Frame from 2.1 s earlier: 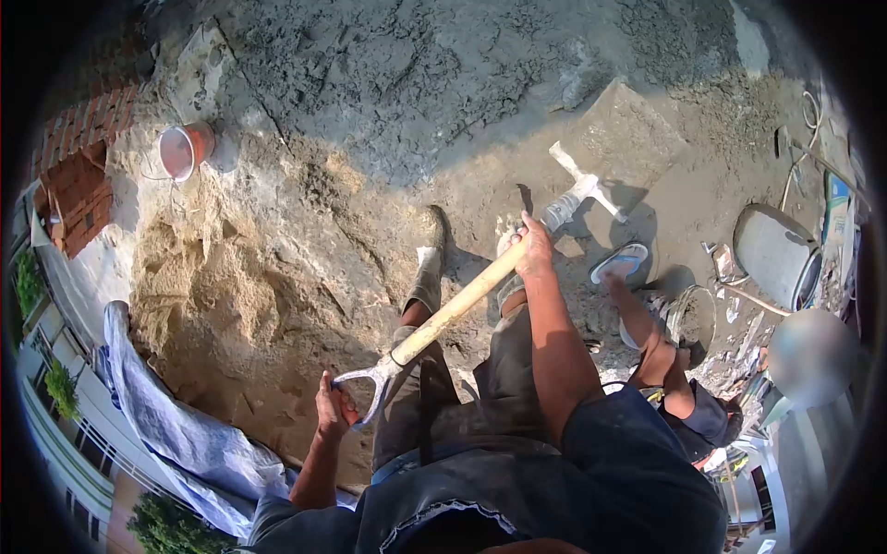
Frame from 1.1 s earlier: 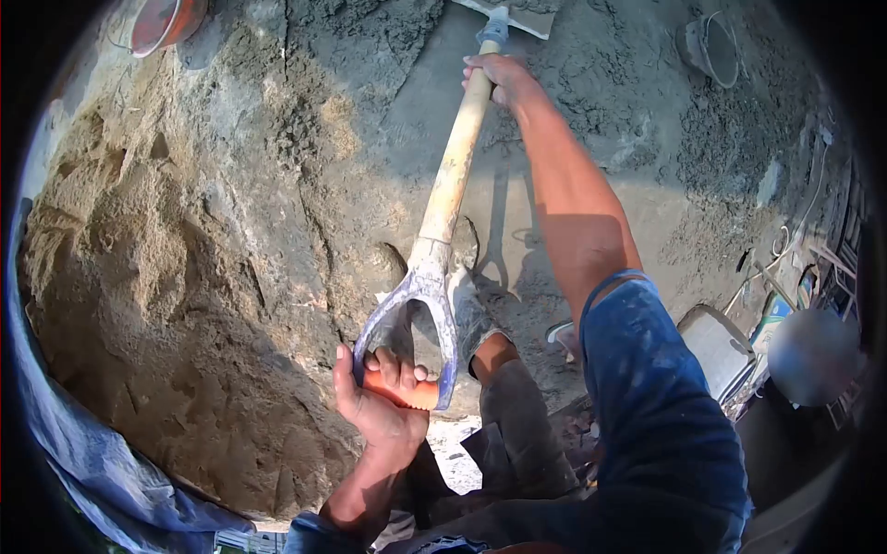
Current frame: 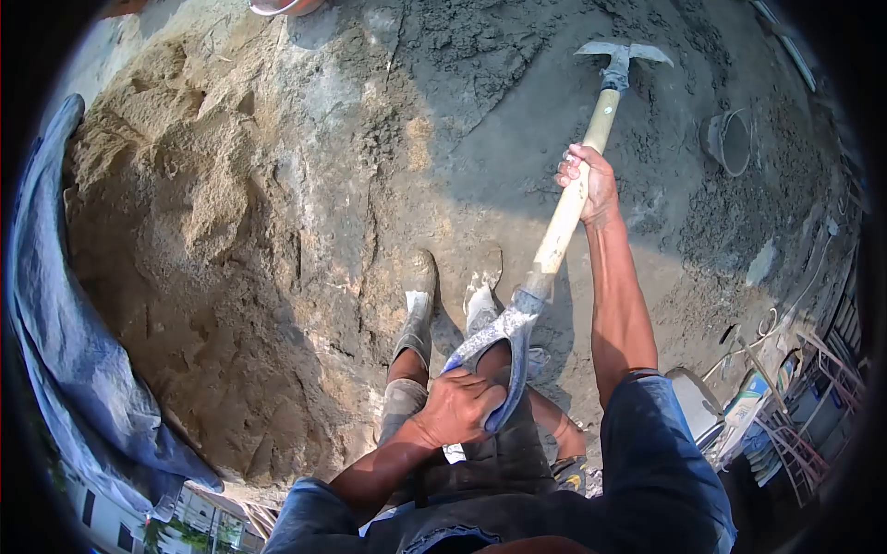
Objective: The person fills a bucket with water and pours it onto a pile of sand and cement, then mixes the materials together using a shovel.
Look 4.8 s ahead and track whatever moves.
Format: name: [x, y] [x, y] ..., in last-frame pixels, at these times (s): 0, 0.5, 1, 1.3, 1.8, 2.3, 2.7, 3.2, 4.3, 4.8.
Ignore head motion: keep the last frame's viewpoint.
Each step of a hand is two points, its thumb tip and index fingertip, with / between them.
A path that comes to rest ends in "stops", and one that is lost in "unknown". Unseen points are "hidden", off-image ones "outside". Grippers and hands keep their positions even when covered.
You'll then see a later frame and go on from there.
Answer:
shovel with wooden shaft: [579, 187] [375, 348] [440, 153] [501, 104] [610, 60] [405, 242] [434, 122] [452, 148] [448, 128] outside
left hand: [493, 413]/[490, 397] [299, 515]/[325, 522] [324, 361]/[350, 364] [366, 338]/[390, 341] [509, 340]/[486, 337] [299, 483]/[328, 497] [348, 368]/[374, 373] [351, 428]/[377, 435] [307, 417]/[341, 420] outside/[502, 27]
right hand: [576, 143]/[580, 151] [359, 326]/[365, 329] [433, 129]/[438, 132] [496, 76]/[503, 82] [629, 26]/[625, 29] [393, 212]/[401, 215] [422, 116]/[426, 116] [436, 124]/[443, 127] [432, 94]/[442, 98] outside

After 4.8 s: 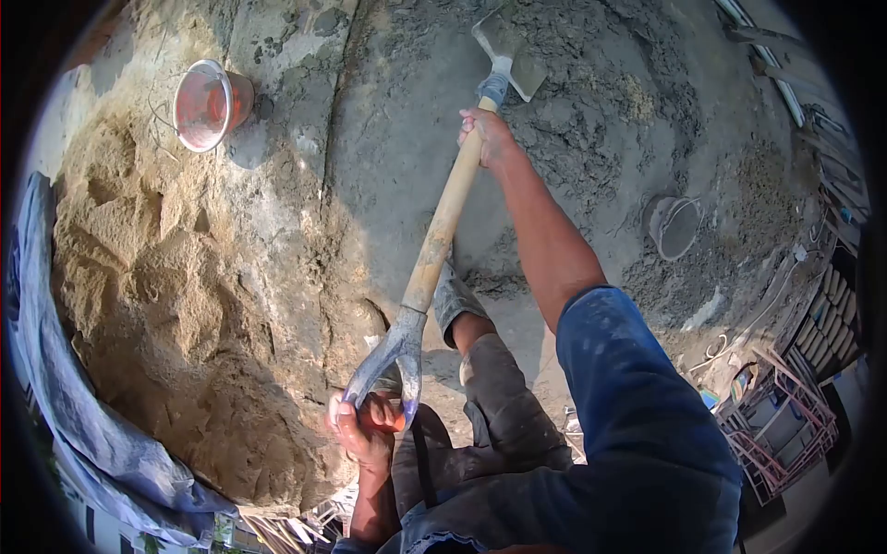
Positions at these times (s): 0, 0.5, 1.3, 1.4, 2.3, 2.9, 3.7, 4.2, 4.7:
shovel with wooden shaft: [462, 173] [575, 226] [454, 450] [439, 452] [487, 472] [515, 472] [439, 472] [562, 464] [501, 467]
left hand: [340, 405]/[361, 410] [463, 449]/[445, 450] [462, 422]/[461, 430] [440, 423]/[437, 433] [507, 437]/[500, 441] [535, 446]/[529, 451] [450, 468]/[448, 468] [583, 424]/[582, 427] [511, 461]/[509, 461]
right hand: [460, 116]/[467, 120] [595, 159]/[595, 166] [456, 479]/[460, 464] [442, 488]/[447, 474] [447, 524]/[445, 524] [456, 517]/[454, 518] [396, 543]/[397, 545] [522, 509]/[520, 511] [435, 521]/[433, 522]

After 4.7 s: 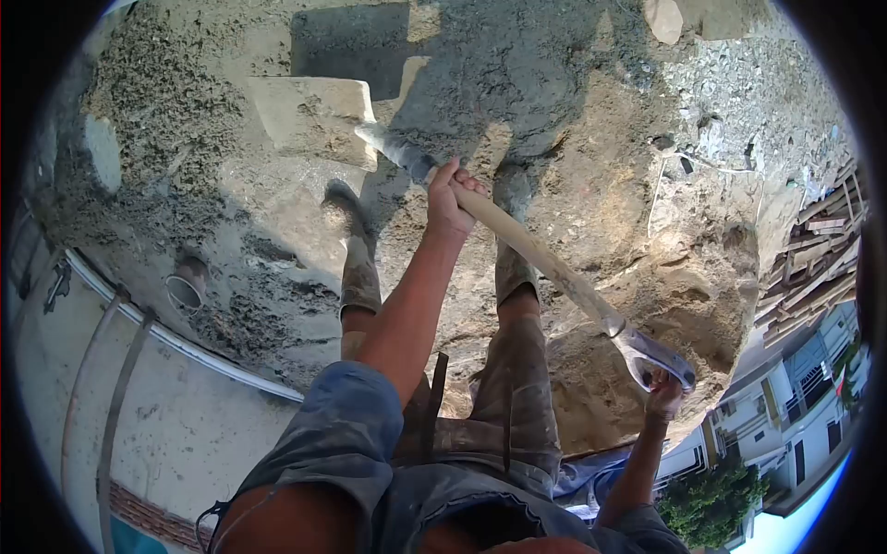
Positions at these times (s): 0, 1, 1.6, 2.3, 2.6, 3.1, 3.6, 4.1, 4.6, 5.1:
shovel with wooden shaft: [471, 202] [207, 339] [288, 372] [623, 339] [607, 315] [630, 297] [470, 187] [294, 233] [538, 327] [561, 361]
left hand: [454, 155]/[453, 168] [152, 302]/[156, 291] [196, 306]/[218, 302] [632, 317]/[628, 321] [585, 246]/[581, 255] [628, 258]/[623, 260] [418, 98]/[415, 107] [240, 161]/[255, 165] [534, 277]/[529, 280] [569, 349]/[563, 347]
right hand: [672, 364]/[670, 369] [372, 447]/[365, 446] [446, 450]/[448, 448] [651, 458]/[647, 465] [643, 420]/[641, 424] [664, 420]/[661, 425] [633, 351]/[638, 361] [440, 379]/[440, 376] [588, 418]/[587, 423] [593, 458]/[591, 465]

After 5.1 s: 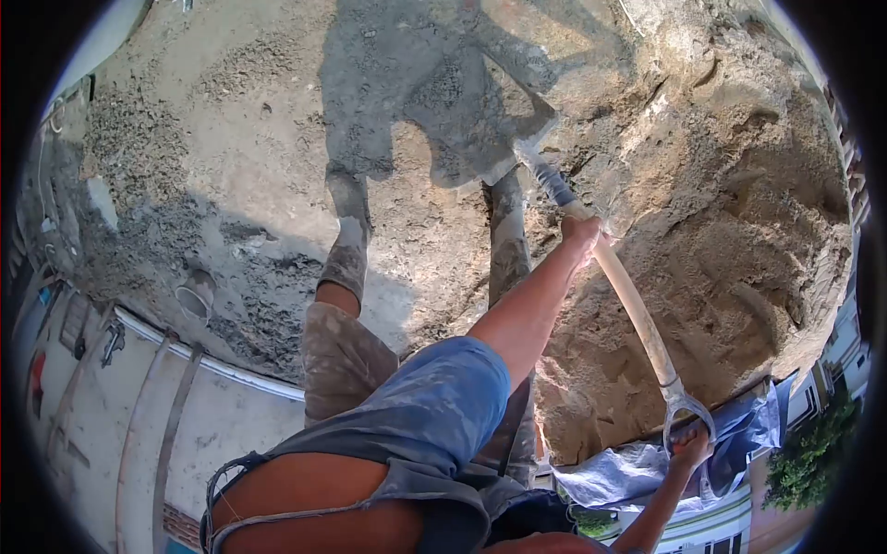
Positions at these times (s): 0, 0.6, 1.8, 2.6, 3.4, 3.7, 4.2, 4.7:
shovel with wooden shaft: [599, 247] [179, 208] [548, 273] [157, 266] [105, 281] [112, 281] [135, 280] [243, 258]
left hand: [602, 219]/[593, 222] [174, 148]/[180, 147] [549, 243]/[545, 249] [164, 215]/[167, 222] [143, 378]/[143, 365] [181, 402]/[181, 407] [282, 425]/[271, 397] [366, 413]/[326, 401]
right hand: [701, 419]/[698, 431] [258, 350]/[260, 344] [684, 430]/[681, 445] [211, 378]/[210, 382] [109, 246]/[107, 227] [115, 236]/[114, 233] [125, 273]/[124, 267] [257, 262]/[255, 251]

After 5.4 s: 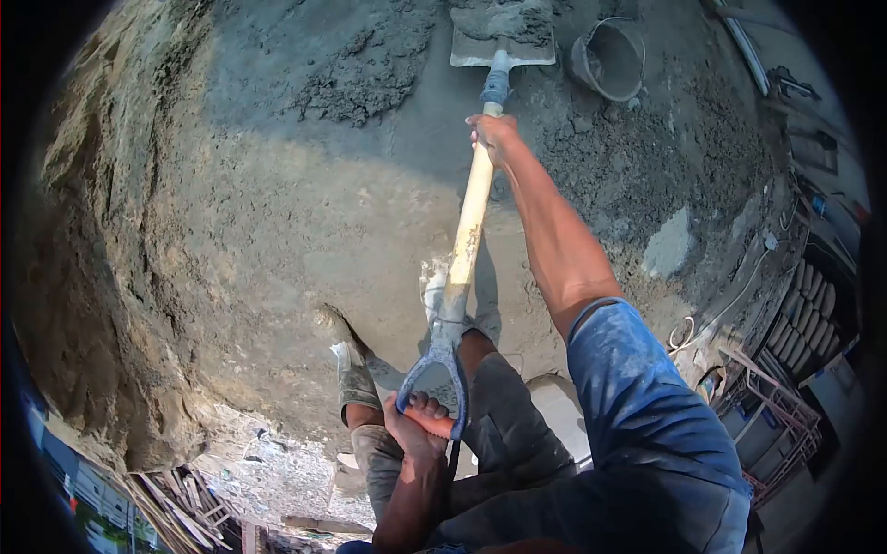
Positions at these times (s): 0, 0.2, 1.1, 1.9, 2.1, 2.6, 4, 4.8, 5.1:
shovel with wooden shaft: [482, 166] [523, 127] [309, 376] [426, 103] [475, 93] [290, 202] [286, 50] hidden hidden
left hand: [390, 391]/[409, 400] [437, 348]/[449, 358] [279, 539]/[295, 542] [295, 351]/[316, 361] [373, 295]/[373, 304] [190, 409]/[203, 421] [61, 422]/[65, 406] unknown
right hand: [468, 118]/[475, 121] [506, 71]/[519, 74] [289, 364]/[299, 366] [420, 44]/[434, 51] [478, 30]/[492, 36] [283, 163]/[294, 168] outside/[302, 11] [617, 38]/[612, 43] [647, 34]/[650, 33]

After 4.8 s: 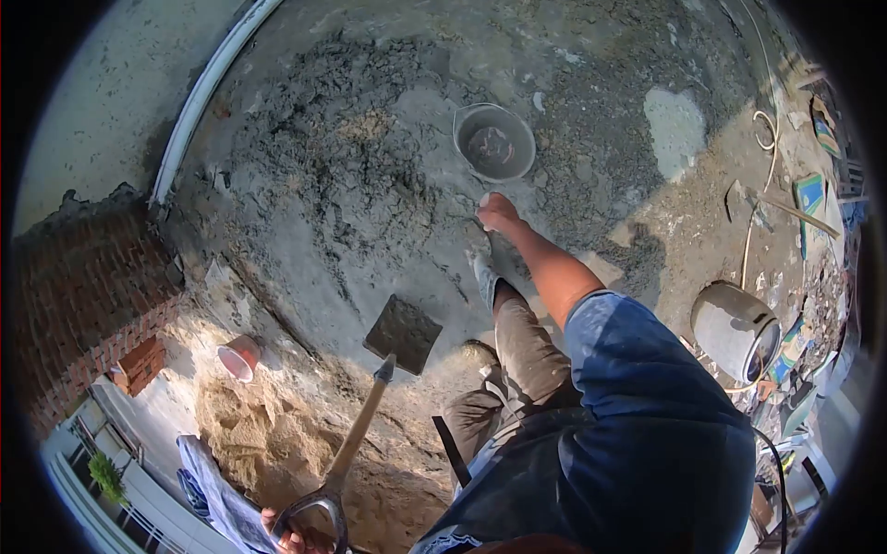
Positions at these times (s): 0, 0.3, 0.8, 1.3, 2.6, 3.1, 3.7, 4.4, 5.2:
shovel with wooden shaft: [363, 420] [349, 355] [343, 371] [411, 485] [490, 509] [549, 536] [606, 532] [615, 548] [606, 452]
dark grey bucket: [495, 143] [492, 147] [509, 177] [575, 359] [590, 381] stops
left hand: [289, 515]/[270, 499] [296, 441]/[282, 434] [311, 441]/[296, 427] [367, 508]/[346, 477] outside outside/[558, 535] outside outside [548, 341]/[560, 349]
right hand: [480, 207]/[483, 205] [473, 109]/[471, 97] [539, 207]/[534, 205] [592, 366]/[598, 364] [539, 450]/[536, 447] [530, 489]/[529, 479] [625, 530]/[619, 524] [635, 544]/[628, 544] outside

